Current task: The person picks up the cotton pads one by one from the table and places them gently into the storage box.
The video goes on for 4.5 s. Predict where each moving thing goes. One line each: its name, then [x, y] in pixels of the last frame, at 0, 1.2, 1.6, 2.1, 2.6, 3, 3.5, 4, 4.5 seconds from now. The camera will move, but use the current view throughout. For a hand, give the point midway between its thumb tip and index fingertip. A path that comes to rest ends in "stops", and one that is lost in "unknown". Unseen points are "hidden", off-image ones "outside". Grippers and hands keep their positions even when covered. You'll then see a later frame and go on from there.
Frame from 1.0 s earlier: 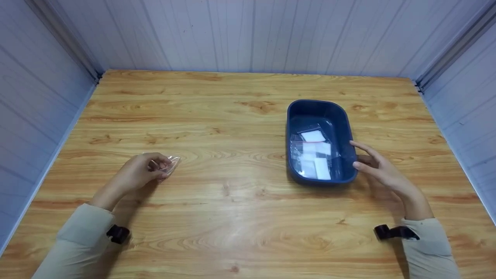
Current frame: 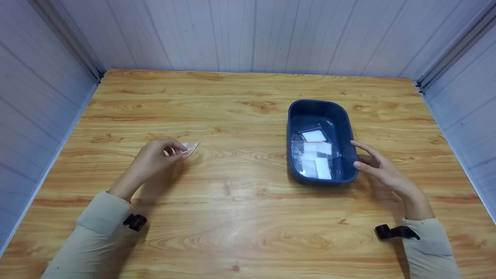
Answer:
cotton pad in clear plastic bag: [187, 150] [223, 138] [238, 136] [254, 131] [270, 130] [283, 128] [295, 123] [309, 124] [313, 122]
left hand: [183, 153] [216, 142] [229, 141] [246, 136] [261, 135] [272, 133] [285, 129] [298, 130] [306, 132]

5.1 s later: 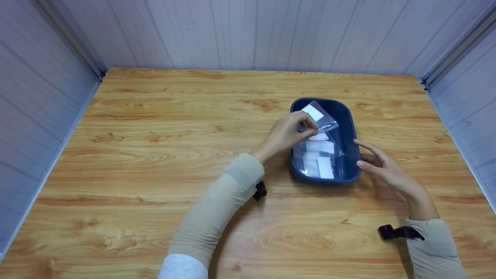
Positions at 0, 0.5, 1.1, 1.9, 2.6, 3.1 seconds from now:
cotton pad in clear plastic bag: [317, 117] [308, 129] stops
left hand: [314, 130] [317, 130] [315, 126] [282, 123] [250, 130] [229, 134]

